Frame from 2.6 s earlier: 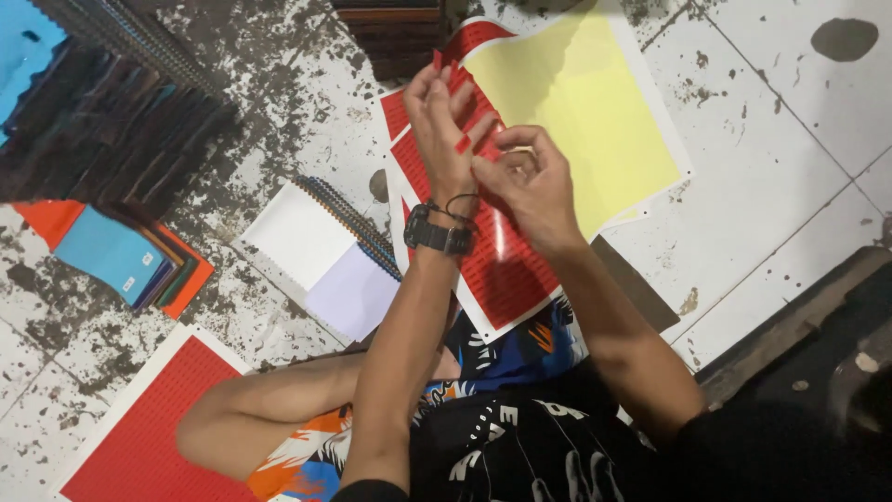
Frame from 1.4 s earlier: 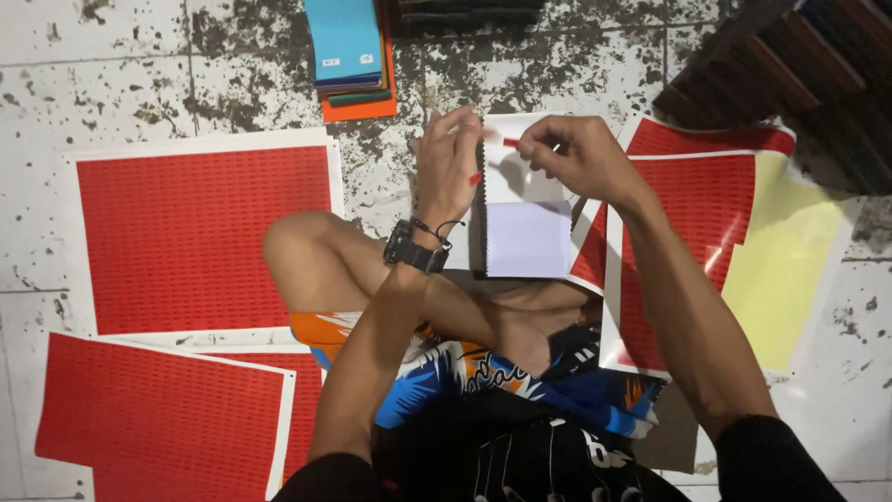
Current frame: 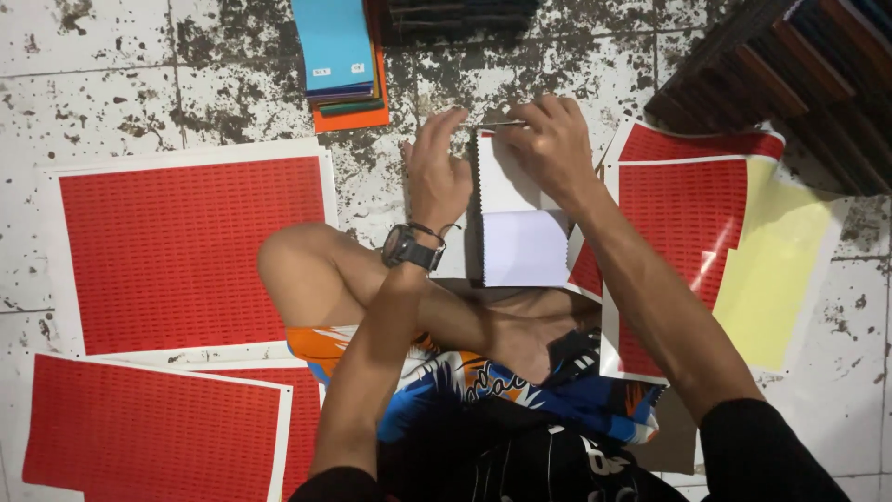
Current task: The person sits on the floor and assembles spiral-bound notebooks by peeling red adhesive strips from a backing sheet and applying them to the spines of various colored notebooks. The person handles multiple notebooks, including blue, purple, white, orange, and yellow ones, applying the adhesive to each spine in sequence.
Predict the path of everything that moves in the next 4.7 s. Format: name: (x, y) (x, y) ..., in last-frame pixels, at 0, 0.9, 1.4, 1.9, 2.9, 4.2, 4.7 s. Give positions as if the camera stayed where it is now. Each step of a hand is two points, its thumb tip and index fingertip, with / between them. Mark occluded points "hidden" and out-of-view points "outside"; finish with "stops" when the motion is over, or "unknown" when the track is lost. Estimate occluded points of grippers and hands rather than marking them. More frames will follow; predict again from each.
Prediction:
left hand: (455, 163)/(464, 112) (452, 154)/(472, 133) (465, 150)/(486, 144) (444, 150)/(467, 111) (453, 150)/(473, 135) (448, 127)/(453, 93) (450, 139)/(464, 104)
right hand: (501, 138)/(503, 124) (502, 145)/(497, 147) (501, 151)/(498, 150) (507, 133)/(511, 133) (499, 137)/(496, 140) (498, 164)/(498, 155) (502, 136)/(500, 141)

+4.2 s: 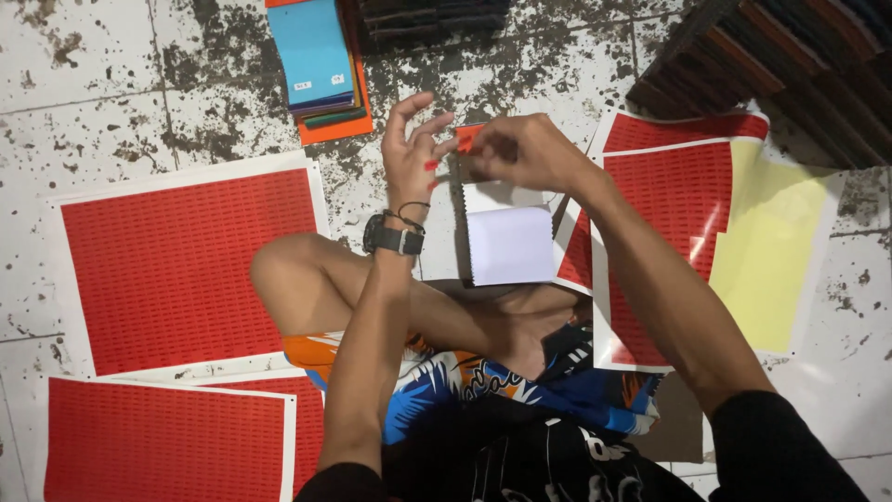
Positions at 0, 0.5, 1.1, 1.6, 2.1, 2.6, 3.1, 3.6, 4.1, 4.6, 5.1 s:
left hand: (427, 132)/(429, 99) (430, 143)/(441, 108) (448, 156)/(464, 145) (443, 148)/(453, 124) (434, 138)/(446, 113) (465, 104)/(469, 101) (441, 101)/(445, 94) (450, 153)/(462, 146) (454, 155)/(465, 146) (436, 120)/(435, 105) (456, 91)/(463, 86)
right hand: (478, 165)/(478, 156) (481, 137)/(481, 142) (475, 145)/(481, 147) (486, 131)/(491, 134) (487, 140)/(494, 137) (483, 188)/(484, 171) (488, 155)/(484, 160) (481, 142)/(480, 145) (487, 135)/(486, 121) (495, 181)/(494, 172) (486, 169)/(479, 165)

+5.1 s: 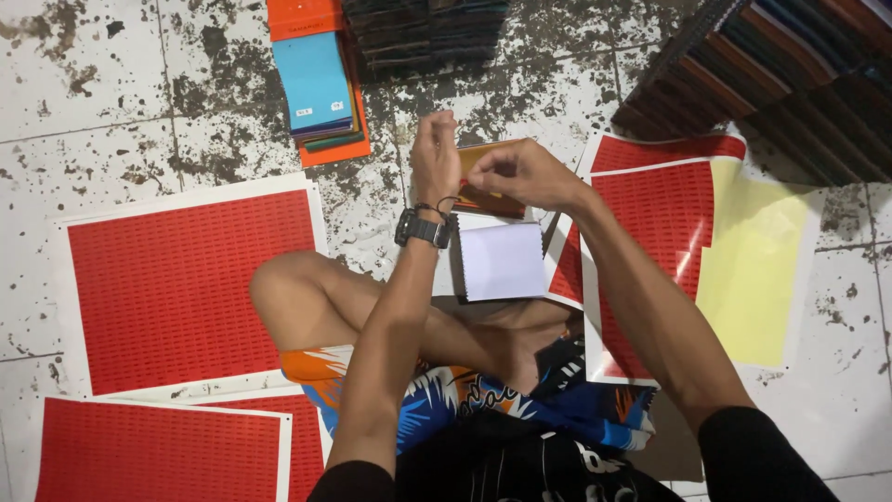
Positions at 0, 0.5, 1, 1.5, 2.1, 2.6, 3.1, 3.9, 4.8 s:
left hand: (447, 114)/(454, 111) (414, 137)/(411, 126) (443, 182)/(451, 172) (446, 181)/(458, 169) (445, 188)/(445, 155) (437, 187)/(454, 172) (430, 188)/(452, 168) (455, 182)/(456, 177) (485, 209)/(485, 188)
right hand: (476, 187)/(469, 183) (477, 169)/(479, 172) (476, 166)/(477, 168) (475, 160)/(477, 141) (483, 161)/(489, 167) (499, 208)/(475, 171) (501, 191)/(488, 156) (521, 264)/(514, 256) (600, 239)/(596, 207)

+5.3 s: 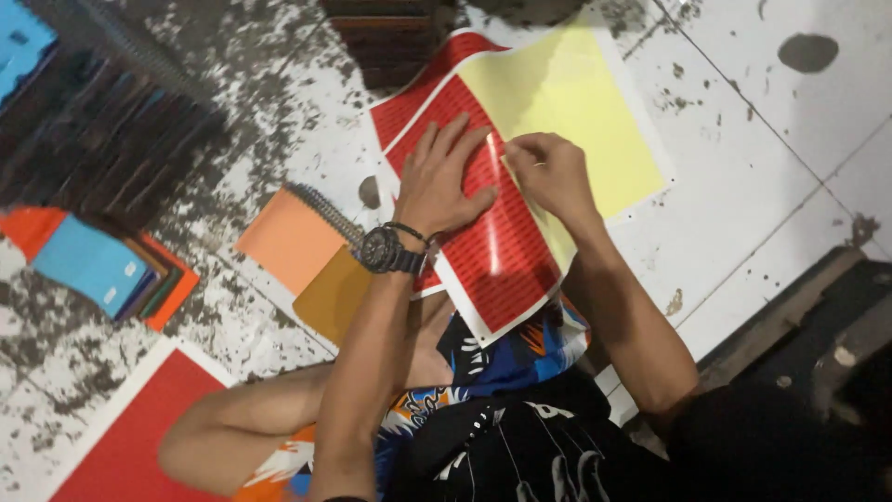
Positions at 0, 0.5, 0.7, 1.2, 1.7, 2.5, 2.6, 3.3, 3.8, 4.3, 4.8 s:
left hand: (495, 196)/(488, 133) (501, 212)/(500, 152) (513, 183)/(491, 150) (496, 179)/(502, 124) (510, 170)/(476, 97) (489, 170)/(505, 88) (490, 170)/(502, 85) (483, 139)/(438, 64) (498, 154)/(458, 81) (478, 132)/(431, 78) (486, 155)/(443, 85)
right hand: (510, 152)/(511, 144) (502, 169)/(509, 161) (517, 147)/(523, 140) (499, 167)/(507, 153) (520, 140)/(520, 139) (491, 152)/(504, 152) (497, 151)/(504, 153) (491, 144)/(500, 144) (503, 138)/(502, 141) (512, 130)/(505, 118) (498, 137)/(496, 141)

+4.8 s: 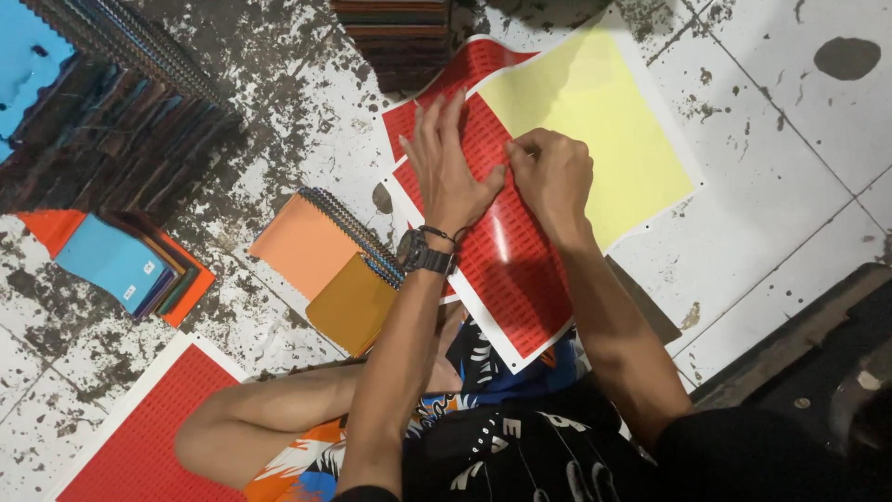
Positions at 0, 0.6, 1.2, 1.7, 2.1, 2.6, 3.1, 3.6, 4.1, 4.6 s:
small red sticker: hidden hidden hidden hidden hidden hidden hidden hidden (319, 190) (274, 278)
left hand: (501, 164)/(460, 94) (461, 119)/(426, 99) (496, 149)/(447, 96) (433, 110)/(419, 90) (431, 117)/(429, 91) (486, 163)/(483, 113) (488, 166)/(482, 110) (373, 128)/(371, 103) (253, 221)/(296, 173) (190, 295)/(255, 267)
right hand: (514, 146)/(513, 150) (505, 143)/(512, 133) (500, 140)/(513, 147) (497, 167)/(503, 173) (460, 185)/(479, 168) (498, 138)/(508, 131) (499, 145)/(503, 139) (463, 195)/(468, 201) (361, 184)/(352, 163) (288, 270)/(281, 269)

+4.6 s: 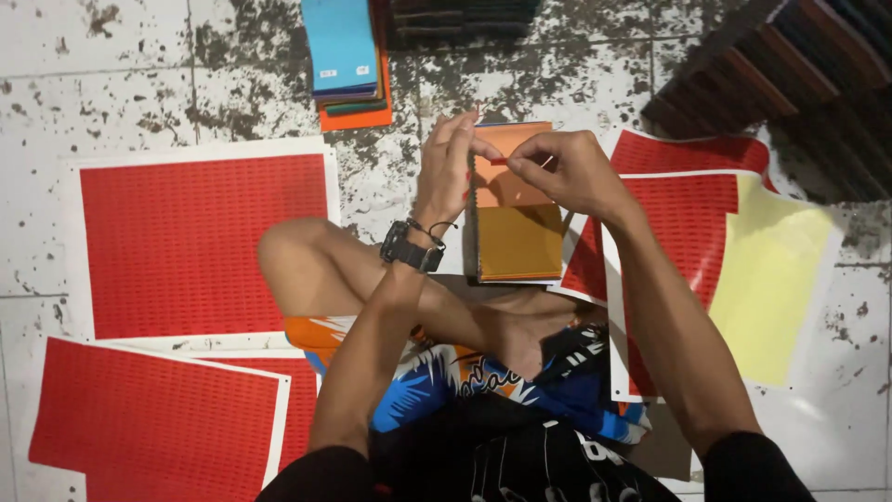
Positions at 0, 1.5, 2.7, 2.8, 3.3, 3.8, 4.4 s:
small red sticker: (499, 162) (484, 139) hidden hidden hidden hidden hidden
left hand: (469, 115)/(506, 142) (461, 163)/(479, 126) (453, 159)/(475, 141) (455, 158)/(477, 143) (462, 154)/(481, 143) (450, 145)/(464, 107) (453, 146)/(470, 107)
right hand: (518, 166)/(511, 160) (506, 139)/(512, 138) (498, 141)/(500, 144) (495, 141)/(499, 145) (510, 139)/(512, 126) (510, 141)/(512, 139) (510, 159)/(514, 153)

